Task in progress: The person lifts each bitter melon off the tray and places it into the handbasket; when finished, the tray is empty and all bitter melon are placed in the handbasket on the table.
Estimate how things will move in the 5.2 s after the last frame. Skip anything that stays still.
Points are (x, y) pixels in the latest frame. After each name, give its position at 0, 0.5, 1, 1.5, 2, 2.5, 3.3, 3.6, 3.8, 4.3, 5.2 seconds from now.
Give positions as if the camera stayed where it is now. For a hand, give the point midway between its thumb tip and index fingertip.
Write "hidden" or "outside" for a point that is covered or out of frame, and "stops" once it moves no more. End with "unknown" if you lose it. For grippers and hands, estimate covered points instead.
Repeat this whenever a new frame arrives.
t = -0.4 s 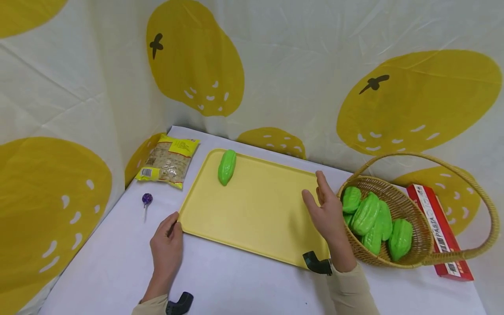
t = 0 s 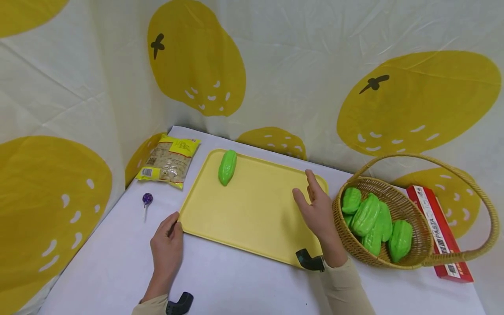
right hand: (306, 180) (288, 177) (275, 173) (262, 168) (256, 169) (250, 167) (237, 164) (236, 165) (235, 164) (233, 162) (230, 164)

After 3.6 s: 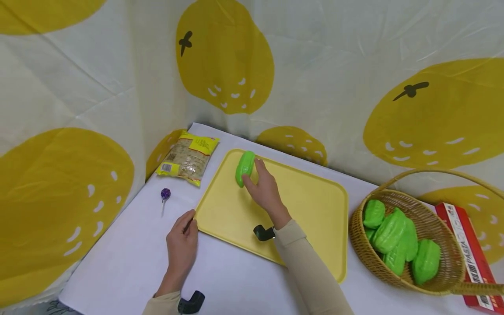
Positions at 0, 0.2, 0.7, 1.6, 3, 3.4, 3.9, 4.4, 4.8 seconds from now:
green bitter melon: (245, 168) (245, 168) (245, 168) (245, 167) (246, 166) (247, 168) (248, 169) (250, 169) (256, 170)

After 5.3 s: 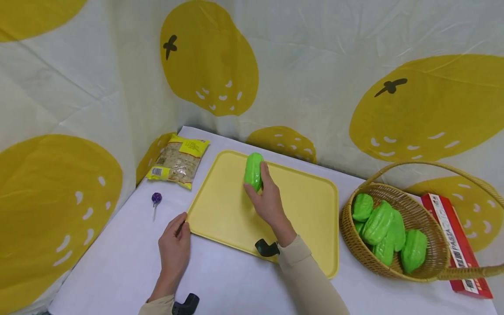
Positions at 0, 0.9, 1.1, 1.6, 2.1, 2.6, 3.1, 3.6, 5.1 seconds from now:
green bitter melon: (254, 172) (271, 176) (278, 179) (291, 185) (307, 191) (329, 196) (351, 203) (370, 211) (413, 232)
right hand: (259, 173) (278, 179) (284, 182) (299, 189) (314, 194) (337, 200) (358, 207) (379, 214) (429, 233)

